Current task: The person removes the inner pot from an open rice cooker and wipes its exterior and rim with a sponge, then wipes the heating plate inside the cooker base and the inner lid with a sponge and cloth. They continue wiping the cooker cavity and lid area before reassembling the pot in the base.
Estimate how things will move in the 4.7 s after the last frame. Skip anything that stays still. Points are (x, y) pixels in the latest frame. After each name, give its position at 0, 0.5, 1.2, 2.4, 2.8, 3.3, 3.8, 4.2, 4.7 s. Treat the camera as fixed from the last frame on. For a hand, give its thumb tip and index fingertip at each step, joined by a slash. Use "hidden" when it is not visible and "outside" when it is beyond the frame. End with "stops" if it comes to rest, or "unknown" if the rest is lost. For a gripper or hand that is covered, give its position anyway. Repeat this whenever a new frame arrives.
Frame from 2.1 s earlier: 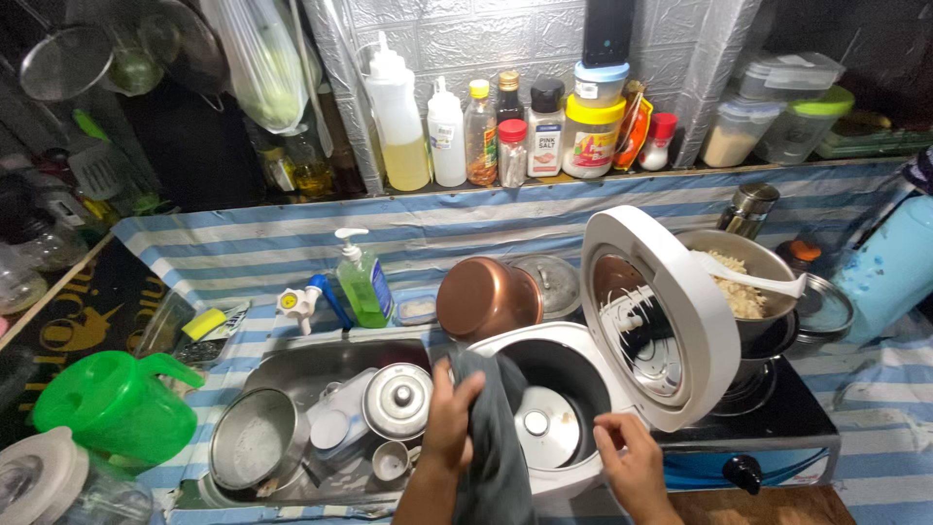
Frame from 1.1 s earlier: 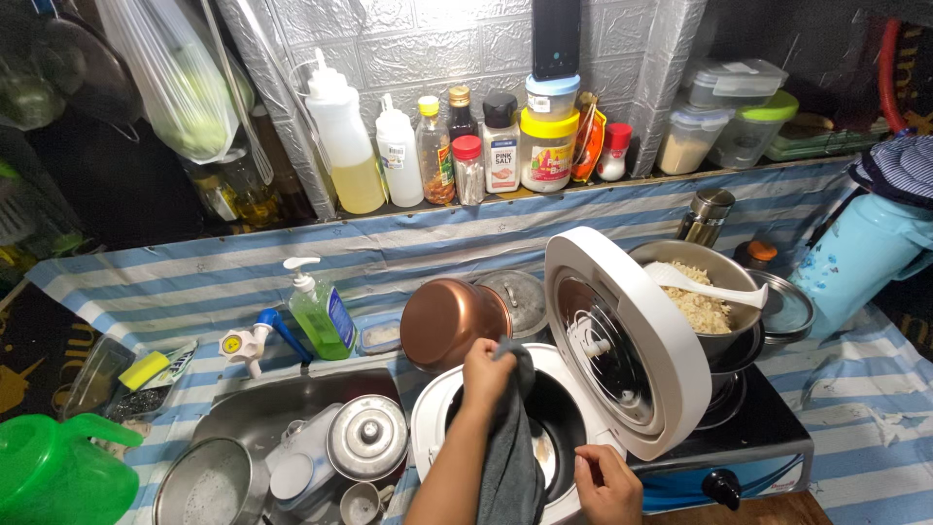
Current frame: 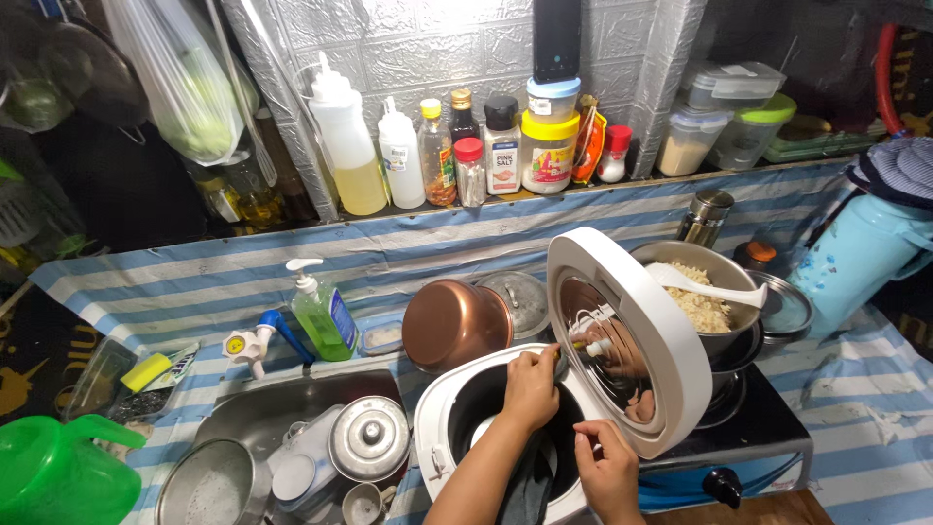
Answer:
gray and yellow cleaning cloth: (528, 474) (522, 491) (501, 522) (506, 490) (506, 491) (504, 497) (504, 504) stops
left hand: (548, 384)/(555, 347) (559, 409)/(572, 387) (545, 495)/(573, 477) (622, 495)/(621, 449) (630, 494)/(615, 441) (618, 497)/(615, 439) (606, 485)/(610, 434) (600, 487)/(612, 437) (604, 480)/(597, 438)
right hand: (579, 434)/(579, 427) (593, 436)/(592, 431) (633, 472)/(633, 464) (629, 449)/(631, 437) (624, 448)/(627, 440) (625, 459)/(630, 439) (616, 471)/(616, 438) (613, 466)/(622, 431) (607, 493)/(617, 455)

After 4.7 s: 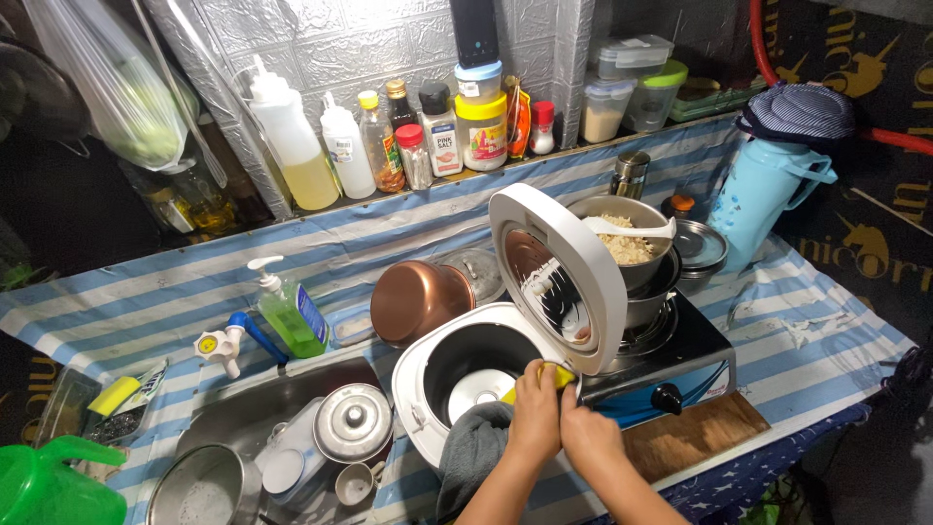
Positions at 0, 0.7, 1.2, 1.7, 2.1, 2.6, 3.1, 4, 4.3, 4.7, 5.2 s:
left hand: (563, 403)/(553, 368) (563, 421)/(556, 375) (562, 414)/(552, 376) (558, 418)/(548, 378) (563, 405)/(552, 379) (573, 423)/(562, 370) (563, 404)/(560, 384) (557, 368)/(561, 355) (557, 379)/(564, 362) (539, 365)/(548, 354) (534, 361)/(540, 355)
right hand: (570, 418)/(575, 385) (577, 406)/(579, 362) (570, 412)/(569, 368) (577, 408)/(564, 364) (572, 430)/(564, 400) (584, 432)/(580, 388) (583, 430)/(577, 383) (579, 430)/(572, 382) (574, 422)/(571, 393) stops

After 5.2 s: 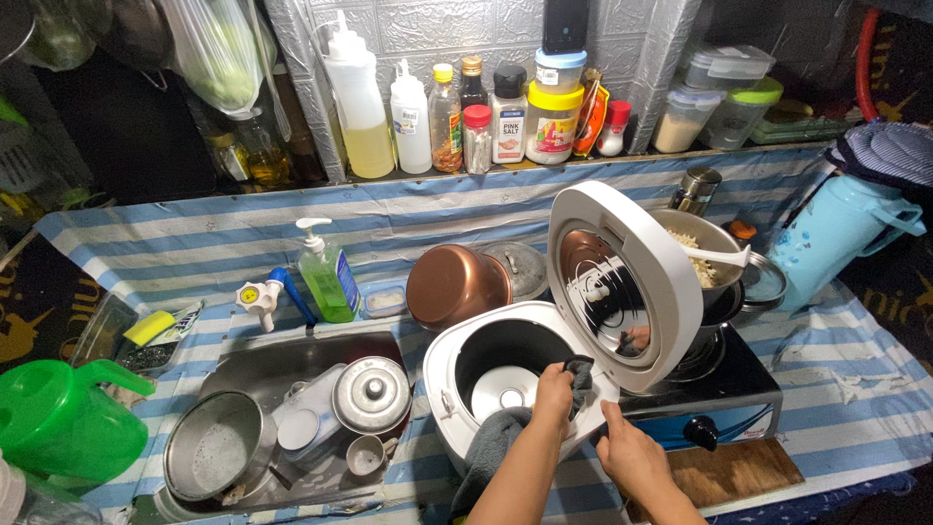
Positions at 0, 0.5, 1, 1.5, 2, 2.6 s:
gray and yellow cleaning cloth: (497, 445) (495, 429) stops
left hand: (572, 371)/(578, 366) (547, 323)/(545, 322) (585, 340)/(584, 330) (592, 375)/(598, 346) (574, 376)/(577, 340) (575, 394)/(601, 372)

